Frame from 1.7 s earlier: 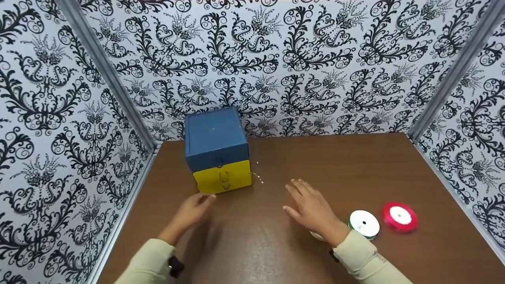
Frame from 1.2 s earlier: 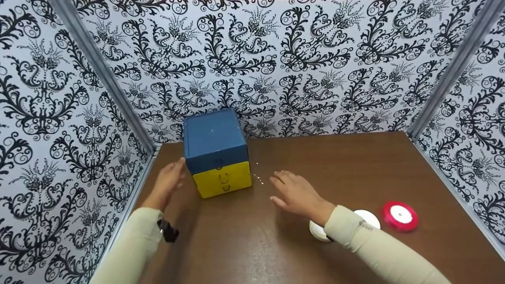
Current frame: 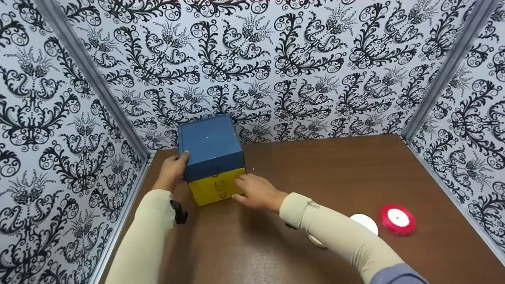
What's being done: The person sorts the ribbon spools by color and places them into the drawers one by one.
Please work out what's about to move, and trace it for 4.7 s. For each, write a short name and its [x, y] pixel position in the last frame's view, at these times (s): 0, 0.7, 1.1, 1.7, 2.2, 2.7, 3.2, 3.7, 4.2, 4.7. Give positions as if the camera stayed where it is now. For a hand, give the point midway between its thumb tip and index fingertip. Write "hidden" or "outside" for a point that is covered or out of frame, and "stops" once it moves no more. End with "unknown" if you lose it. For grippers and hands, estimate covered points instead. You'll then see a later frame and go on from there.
blue drawer: [215, 166] [215, 166] [214, 165] [214, 164] [214, 167] [215, 171] [217, 179] [218, 183] [220, 189] [222, 193]
right hand: [236, 191] [217, 182] [213, 178] [209, 180] [210, 182] [214, 190] [215, 198] [218, 207] [220, 219] [223, 229]

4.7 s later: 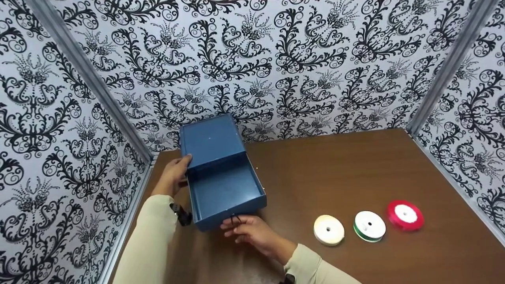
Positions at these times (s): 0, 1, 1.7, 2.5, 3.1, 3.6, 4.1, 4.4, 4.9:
cream-yellow ribbon spool: [328, 230] [328, 230] [328, 230] [326, 229] [312, 216] [298, 204] [279, 187] [268, 183] [247, 182]
right hand: [229, 230] [249, 241] [306, 226] [322, 233] [306, 221] [295, 211] [277, 193] [266, 190] [245, 190]

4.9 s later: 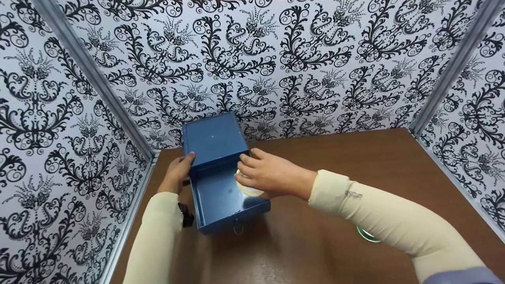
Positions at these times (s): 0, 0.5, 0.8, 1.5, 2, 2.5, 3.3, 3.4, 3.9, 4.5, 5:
cream-yellow ribbon spool: [251, 181] [235, 181] [231, 182] stops
right hand: [249, 189] [233, 188] [229, 188] [227, 188] [227, 190] [230, 186] [289, 176] [291, 180] [283, 212] [247, 233] [235, 237]

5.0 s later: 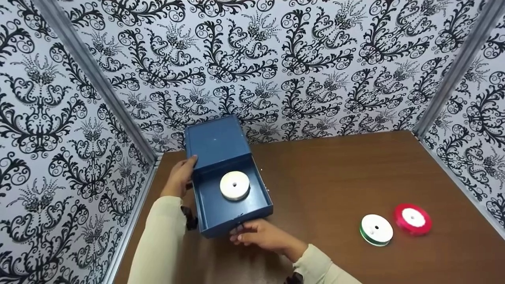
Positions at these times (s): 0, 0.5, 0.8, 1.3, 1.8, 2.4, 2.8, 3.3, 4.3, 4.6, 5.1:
blue drawer: [232, 200] [230, 195] [228, 189] [225, 179] [223, 170] stops
yellow drawer: hidden hidden hidden [218, 185] [218, 185] [218, 185] [218, 185] [225, 181] [229, 188] [231, 192] [232, 198]
right hand: [237, 241] [233, 234] [230, 220] [225, 199] [222, 186] [221, 182] [237, 183] [229, 193] [227, 203] [228, 211] [234, 223]

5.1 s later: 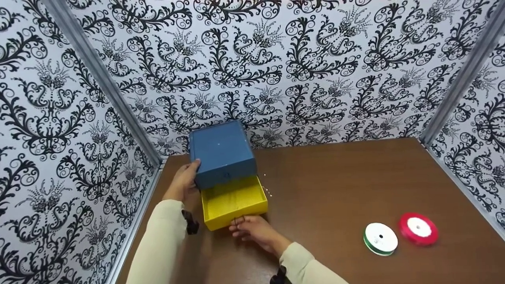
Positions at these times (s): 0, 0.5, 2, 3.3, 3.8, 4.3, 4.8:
green ribbon spool: [380, 238] [380, 238] [380, 238] [379, 238] [377, 236] [356, 224] [330, 211]
right hand: [236, 228] [238, 241] [287, 233] [373, 241] [373, 239] [351, 223] [328, 213]

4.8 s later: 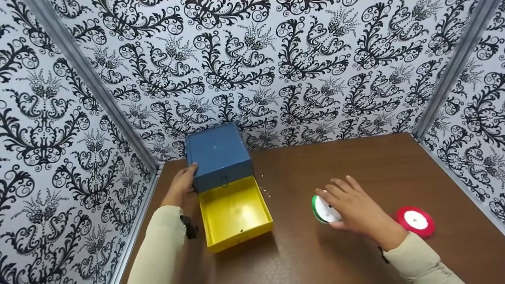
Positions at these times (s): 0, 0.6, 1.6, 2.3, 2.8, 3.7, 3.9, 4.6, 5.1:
green ribbon spool: [327, 208] [299, 204] [256, 205] [241, 204] stops
right hand: [325, 210] [297, 208] [253, 211] [238, 208] [232, 205] [238, 209] [244, 211] [280, 223] [253, 253]

